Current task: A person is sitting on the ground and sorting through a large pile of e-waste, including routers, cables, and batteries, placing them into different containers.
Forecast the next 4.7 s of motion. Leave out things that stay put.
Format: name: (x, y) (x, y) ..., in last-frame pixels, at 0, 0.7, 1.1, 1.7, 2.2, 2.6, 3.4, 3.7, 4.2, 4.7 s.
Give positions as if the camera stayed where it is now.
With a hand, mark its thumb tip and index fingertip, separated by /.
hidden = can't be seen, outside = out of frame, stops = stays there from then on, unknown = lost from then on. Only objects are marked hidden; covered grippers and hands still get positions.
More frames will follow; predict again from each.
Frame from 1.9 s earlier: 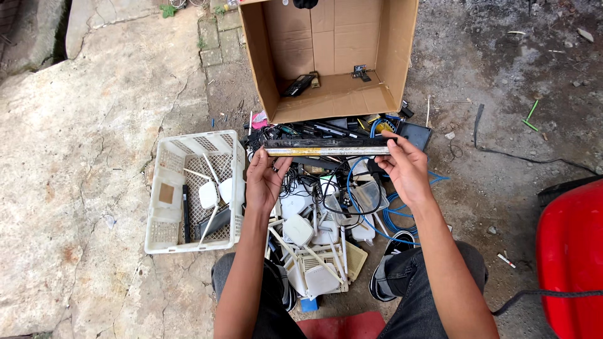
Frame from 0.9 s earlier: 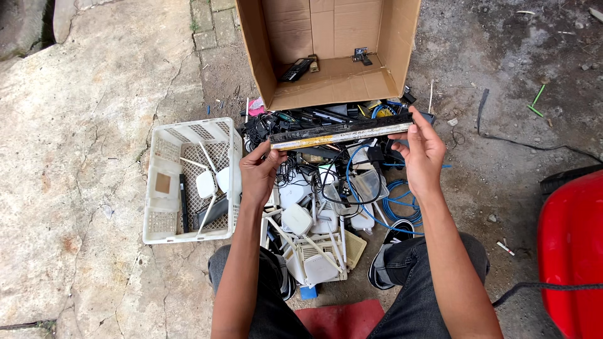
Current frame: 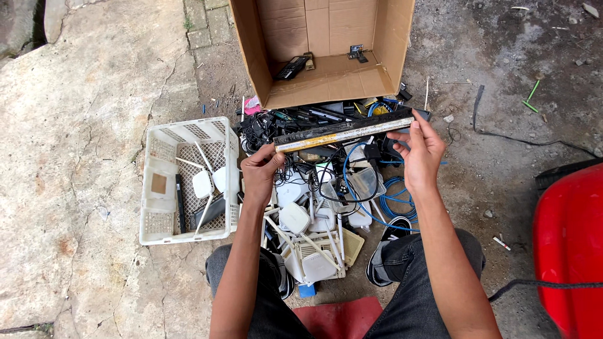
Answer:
long black battery with silver and yellow strip: (344, 131) (344, 131) (344, 133) (336, 140) (322, 140) (310, 173) (325, 166) (327, 171) (320, 169) (301, 161)
left hand: (284, 153)/(280, 141) (284, 151)/(279, 140) (288, 151)/(280, 137) (275, 139)/(288, 138) (262, 140)/(262, 129) (261, 134)/(265, 123) (309, 157)/(302, 129) (326, 169)/(324, 151) (321, 166)/(320, 156) (304, 143)/(314, 136)
right hand: (416, 124)/(413, 109) (409, 124)/(413, 112) (407, 123)/(411, 111) (380, 141)/(389, 119) (371, 147)/(378, 124) (347, 235)/(326, 189) (322, 189)/(323, 176) (320, 187)/(325, 173) (322, 179)/(322, 168) (320, 180)/(324, 165)

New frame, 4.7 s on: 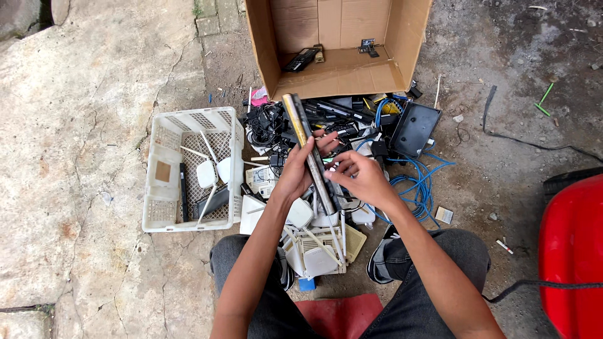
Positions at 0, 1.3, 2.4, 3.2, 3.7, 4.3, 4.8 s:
long black battery with silver and yellow strip: (310, 155) (212, 173) (218, 174) (216, 185) stops
left hand: (314, 137)/(324, 130) (208, 203)/(192, 195) (232, 199)/(226, 194) (287, 173)/(290, 165) (327, 180)/(330, 174) stops
right hand: (329, 175)/(333, 160) (227, 141)/(234, 133) (222, 191)/(222, 189) (302, 173)/(299, 169) (363, 168)/(355, 163) (361, 165)/(355, 160) (354, 170)/(348, 162)

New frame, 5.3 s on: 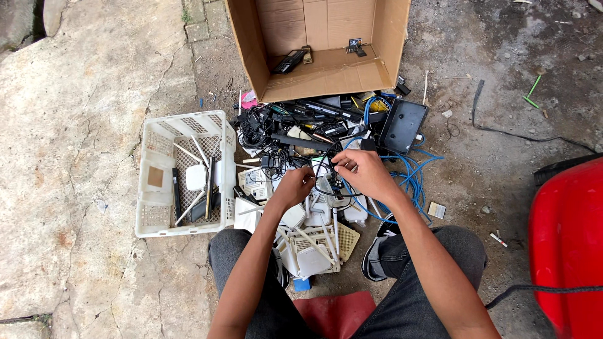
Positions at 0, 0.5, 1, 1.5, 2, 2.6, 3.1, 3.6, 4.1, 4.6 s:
black laptop battery with printed label: (301, 142) (301, 142) (300, 143) (299, 147) (290, 152) (335, 169) (339, 169) (340, 167) (338, 174) (336, 179)
left hand: (314, 181)/(315, 178) (316, 167)/(316, 165) (309, 151)/(312, 141) (310, 152)/(313, 146) (303, 156)/(298, 150) (316, 176)/(320, 178) (329, 189)/(326, 185) (322, 196)/(321, 185) (324, 197)/(325, 186) (326, 199)/(328, 183)
right hand: (339, 168)/(332, 160) (336, 171)/(329, 162) (338, 167)/(333, 163) (338, 164)/(335, 161) (348, 165)/(343, 162) (352, 171)/(344, 152) (353, 170)/(348, 154) (352, 175)/(347, 156) (346, 181)/(336, 160) (337, 187)/(332, 174)

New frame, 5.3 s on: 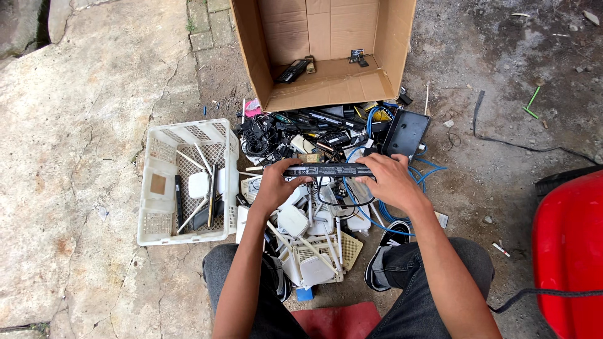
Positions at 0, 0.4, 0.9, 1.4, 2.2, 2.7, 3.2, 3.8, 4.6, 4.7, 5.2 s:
black laptop battery with printed label: (329, 170) (324, 175) (325, 170) (321, 169) (325, 170) (307, 166) (307, 168) (308, 171) (324, 151) (326, 150) (323, 143)
left hand: (309, 178)/(302, 161) (305, 170)/(296, 162) (292, 157)/(294, 156) (287, 153)/(292, 149) (288, 157)/(290, 170) (282, 155)/(275, 149) (278, 159)/(274, 145) (269, 154)/(273, 156) (266, 152)/(265, 141) (267, 153)/(265, 141) (269, 157)/(264, 143)
right hand: (356, 176)/(357, 159) (346, 189)/(345, 175) (353, 186)/(354, 171) (352, 181)/(342, 174) (350, 181)/(343, 159) (327, 194)/(321, 167) (334, 182)/(328, 164) (328, 200)/(322, 171) (358, 157)/(366, 130) (358, 152)/(366, 130) (349, 142)/(350, 139)

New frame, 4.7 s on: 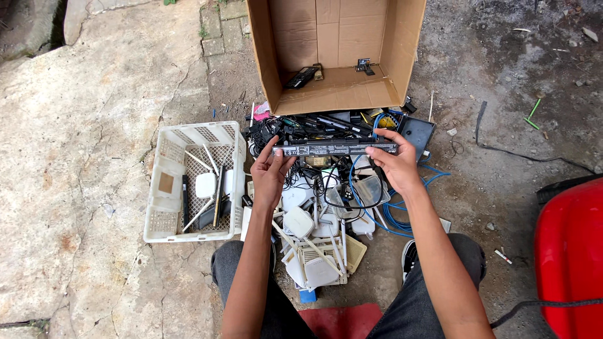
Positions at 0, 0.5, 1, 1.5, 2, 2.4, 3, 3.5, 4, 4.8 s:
black laptop battery with printed label: (335, 149) (333, 143) (336, 134) (336, 124) (340, 116) (342, 125) (329, 132) (335, 109) (334, 97) (326, 76)
left hand: (279, 150)/(277, 139) (280, 154)/(275, 141) (284, 142)/(280, 131) (285, 130)/(280, 119) (288, 122)/(287, 116) (292, 112)/(293, 129) (291, 100)/(292, 108) (312, 120)/(313, 118) (309, 117)/(312, 115) (313, 128)/(316, 126)
right hand: (366, 151)/(375, 130) (358, 142)/(359, 139) (357, 140)/(363, 122) (353, 129)/(362, 109) (354, 119)/(370, 94) (353, 119)/(359, 109) (356, 138)/(349, 137) (338, 122)/(336, 120) (331, 111)/(336, 106) (326, 105)/(327, 106)

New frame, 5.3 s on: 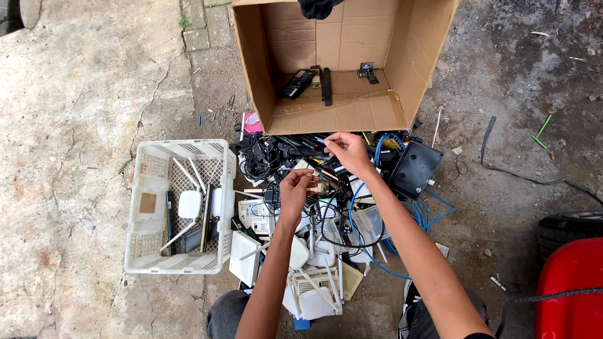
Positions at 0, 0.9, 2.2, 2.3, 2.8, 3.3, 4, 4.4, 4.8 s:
left hand: (310, 175)/(313, 172) (314, 197)/(315, 188) (329, 197)/(330, 190) (328, 199)/(330, 193) (336, 199)/(336, 194) (328, 226)/(331, 220) (320, 193)/(319, 191) (316, 190)/(317, 185) (318, 186)/(318, 185)
right hand: (326, 144)/(323, 141) (339, 186)/(335, 184) (334, 194)/(330, 192) (332, 197)/(329, 194) (340, 208)/(336, 205) (340, 231)/(334, 225) (328, 218)/(323, 214) (327, 210)/(322, 207) (331, 204)/(326, 201)

